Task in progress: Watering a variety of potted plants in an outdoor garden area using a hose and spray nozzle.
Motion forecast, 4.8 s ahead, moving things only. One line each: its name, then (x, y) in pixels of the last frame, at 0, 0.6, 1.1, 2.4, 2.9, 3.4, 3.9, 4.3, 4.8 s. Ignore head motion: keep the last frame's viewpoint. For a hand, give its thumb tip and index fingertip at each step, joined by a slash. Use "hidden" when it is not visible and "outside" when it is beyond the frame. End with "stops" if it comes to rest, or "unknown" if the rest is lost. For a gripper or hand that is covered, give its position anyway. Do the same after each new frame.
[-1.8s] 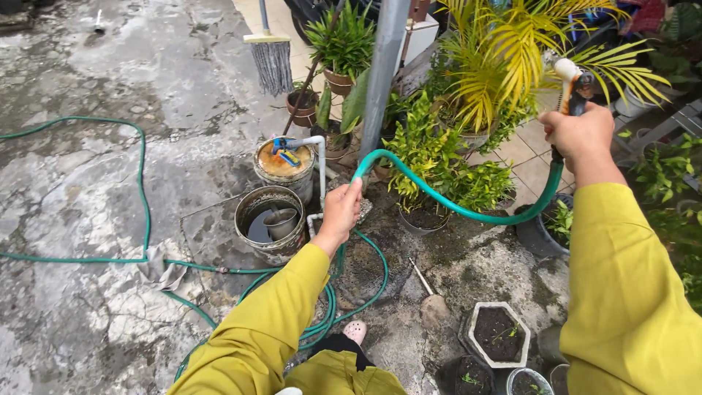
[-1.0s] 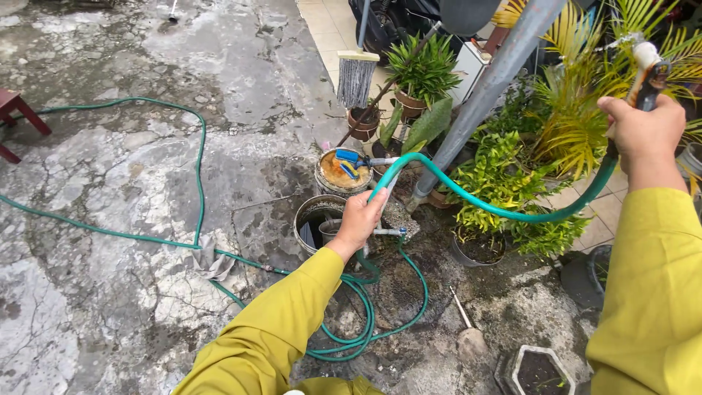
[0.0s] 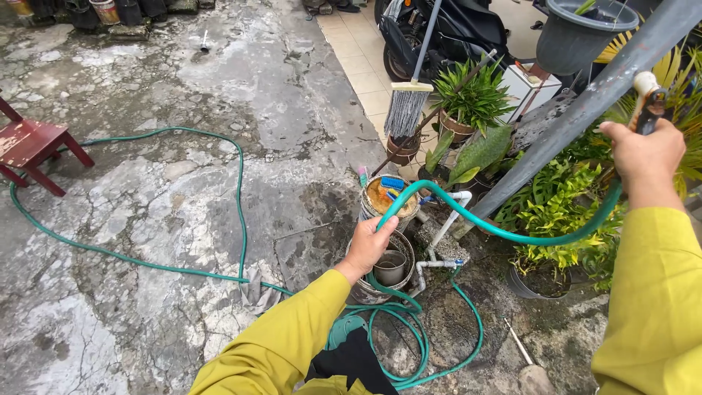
green garden hose: (410, 191) (408, 159) (405, 152) (398, 89) (400, 89) (400, 97) (403, 93) (405, 107) (411, 132)
orange and white spray nozzle: (648, 103) (548, 98) (536, 88) (505, 28) (505, 11) (501, 46) (492, 42) (493, 90) (503, 125)
left hand: (395, 218)/(388, 235) (397, 178)/(392, 196) (395, 167)/(392, 184) (390, 103)/(385, 115) (391, 106)/(383, 118) (392, 112)/(386, 121) (394, 112)/(386, 122) (398, 118)/(391, 128) (402, 141)/(394, 155)
right hand: (607, 129)/(626, 135) (523, 119)/(545, 122) (513, 107)/(534, 111) (489, 43)/(499, 47) (489, 27)/(500, 28) (488, 58)/(496, 62) (479, 55)/(486, 59) (480, 99)/(489, 105) (488, 133)/(495, 139)

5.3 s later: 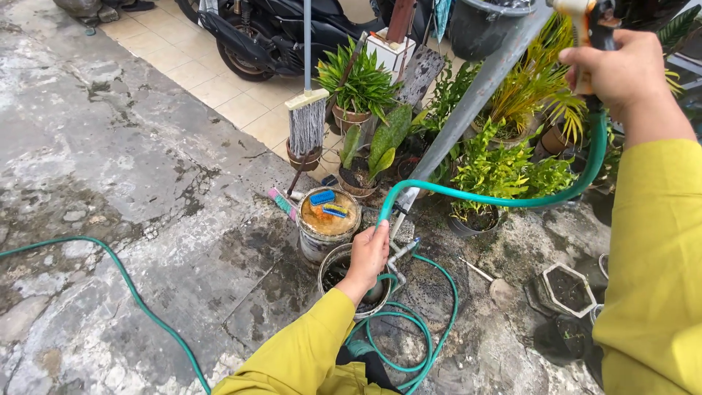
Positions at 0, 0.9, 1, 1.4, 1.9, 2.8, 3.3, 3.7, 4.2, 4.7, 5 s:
green garden hose: (394, 192) (347, 248) (342, 257) (310, 307) outside outside outside outside hidden hidden hidden
orange and white spray nozzle: (592, 24) (470, 154) (476, 161) (424, 277) outside hidden outside hidden hidden hidden hidden
left hand: (383, 223)/(383, 244) (340, 275)/(344, 295) (335, 286)/(337, 305) (301, 332)/(298, 358) outside outside outside outside outside unknown
right hand: (564, 55)/(574, 53) (459, 177)/(469, 179) (459, 182)/(470, 184) (408, 300)/(421, 295) outside outside outside outside unknown

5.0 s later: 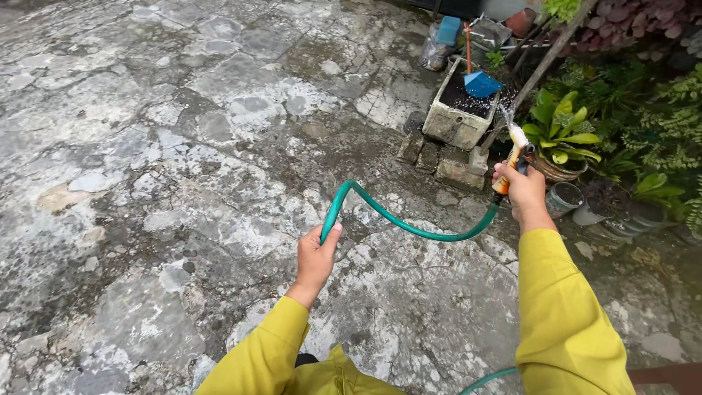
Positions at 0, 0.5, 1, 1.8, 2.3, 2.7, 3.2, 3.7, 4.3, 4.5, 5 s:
green garden hose: (343, 190) (446, 130) (495, 89) (569, 59) (590, 35) (603, 35) (625, 54) (651, 58) (610, 39) (608, 44) (608, 49)
orange and white spray nozzle: (517, 151) (584, 103) (640, 73) (694, 16) outside outside outside outside outside outside (681, 30)
left hand: (340, 228)/(337, 243) (440, 163)/(434, 175) (486, 112)/(479, 123) (564, 80)/(558, 90) (581, 51)/(579, 65) (594, 52)/(591, 65) (619, 70)/(614, 81) (642, 70)/(633, 81) (610, 59)/(607, 69) (606, 60)/(602, 70) (610, 66)/(608, 72)
right hand: (498, 166)/(503, 163) (565, 120)/(575, 118) (619, 85)/(625, 85) (678, 29)/(681, 27) outside outside outside unknown

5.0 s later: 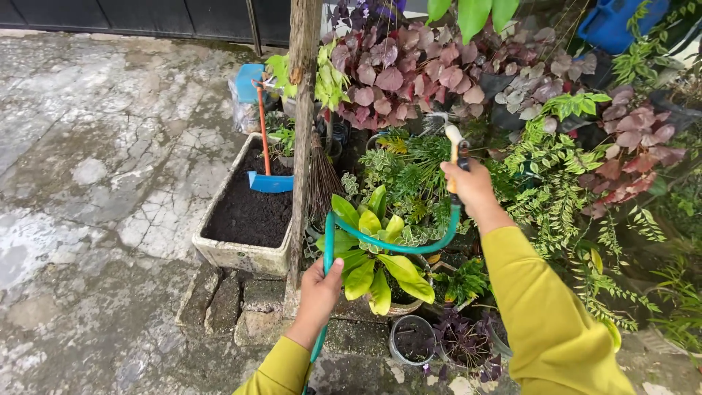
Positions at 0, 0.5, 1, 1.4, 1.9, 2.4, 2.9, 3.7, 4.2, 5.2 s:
green garden hose: (330, 221) (373, 201) (415, 209) (409, 207) (382, 230) (360, 249) (417, 209) (443, 219) (520, 229) (663, 305)
orange and white spray nozzle: (456, 150) (499, 136) (550, 128) (510, 114) (430, 101) (414, 113) (450, 190) (462, 212) (549, 223) (699, 311)
left hand: (339, 260)/(338, 274) (378, 236)/(374, 252) (421, 247)/(417, 258) (427, 246)/(417, 240) (413, 274)/(403, 271) (400, 295)/(387, 294) (460, 234)/(434, 213) (475, 244)/(469, 229) (544, 257)/(537, 240) outside/(679, 319)
right hand: (443, 167)/(449, 168) (488, 147)/(488, 148) (543, 135)/(540, 138) (499, 134)/(502, 130) (428, 126)/(430, 118) (407, 138)/(410, 131) (447, 202)/(446, 201) (546, 349)/(562, 337) unknown

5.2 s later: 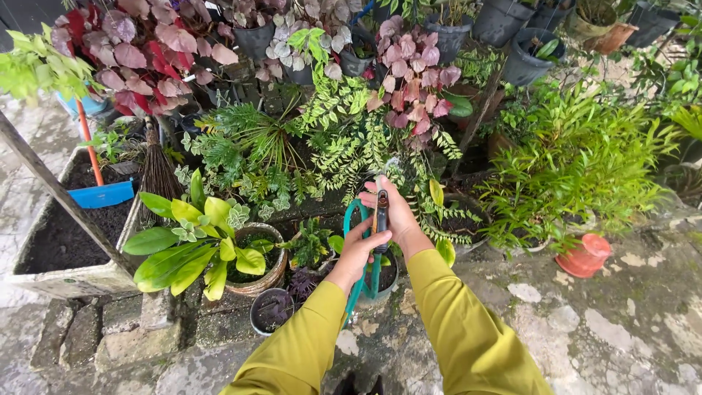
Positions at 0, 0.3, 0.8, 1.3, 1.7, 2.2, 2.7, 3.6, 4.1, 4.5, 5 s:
green garden hose: (353, 208) (333, 218) (310, 231) (305, 205) (306, 182) (357, 198) (389, 203) (329, 250) (292, 239) (286, 251) (310, 265)
orange and white spray nozzle: (381, 205) (359, 212) (334, 225) (328, 199) (336, 179) (379, 195) (411, 200) (360, 242) (338, 213) (325, 228) (339, 255)
left hand: (388, 234)/(380, 217) (365, 242)/(360, 228) (339, 246)/(339, 236) (335, 221)/(334, 211) (339, 210)/(336, 191) (381, 219)/(384, 218) (415, 223)/(414, 216) (389, 282)/(352, 251) (309, 260)/(281, 244) (304, 277)/(295, 266) (323, 289)/(314, 278)
right hand: (382, 178)/(364, 185) (366, 195)/(348, 201) (337, 206)/(327, 214) (332, 181)/(321, 191) (359, 154)/(345, 158) (410, 165)/(396, 167) (437, 174)/(421, 177) (363, 261)/(355, 255) (334, 238)/(339, 233) (320, 243)/(323, 241) (335, 269)/(336, 267)

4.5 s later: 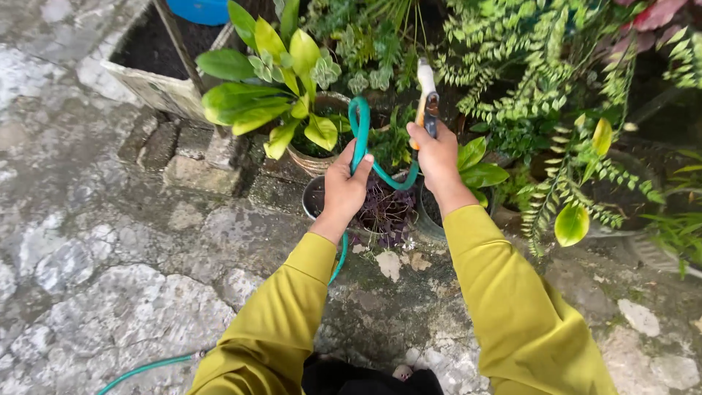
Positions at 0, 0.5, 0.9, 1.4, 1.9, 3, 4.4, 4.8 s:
green garden hose: (360, 110) (382, 151) (398, 158) (379, 174) (363, 216) (334, 209) (312, 192) (324, 191)
orange and white spray nozzle: (428, 102) (425, 157) (443, 156) (429, 172) (427, 202) (383, 198) (337, 195) (345, 195)
left hand: (371, 156)/(364, 137) (387, 189)/(381, 171) (399, 193)/(393, 171) (381, 207)/(376, 186) (363, 250)/(361, 227) (345, 236)/(342, 217) (322, 223)/(320, 206) (329, 218)/(328, 203)
right hand: (411, 122)/(415, 122) (411, 172)/(414, 172) (426, 166)/(430, 165) (413, 187)/(417, 183) (412, 216)/(414, 210) (373, 212)/(378, 206) (335, 217)/(342, 196) (342, 218)/(352, 197)

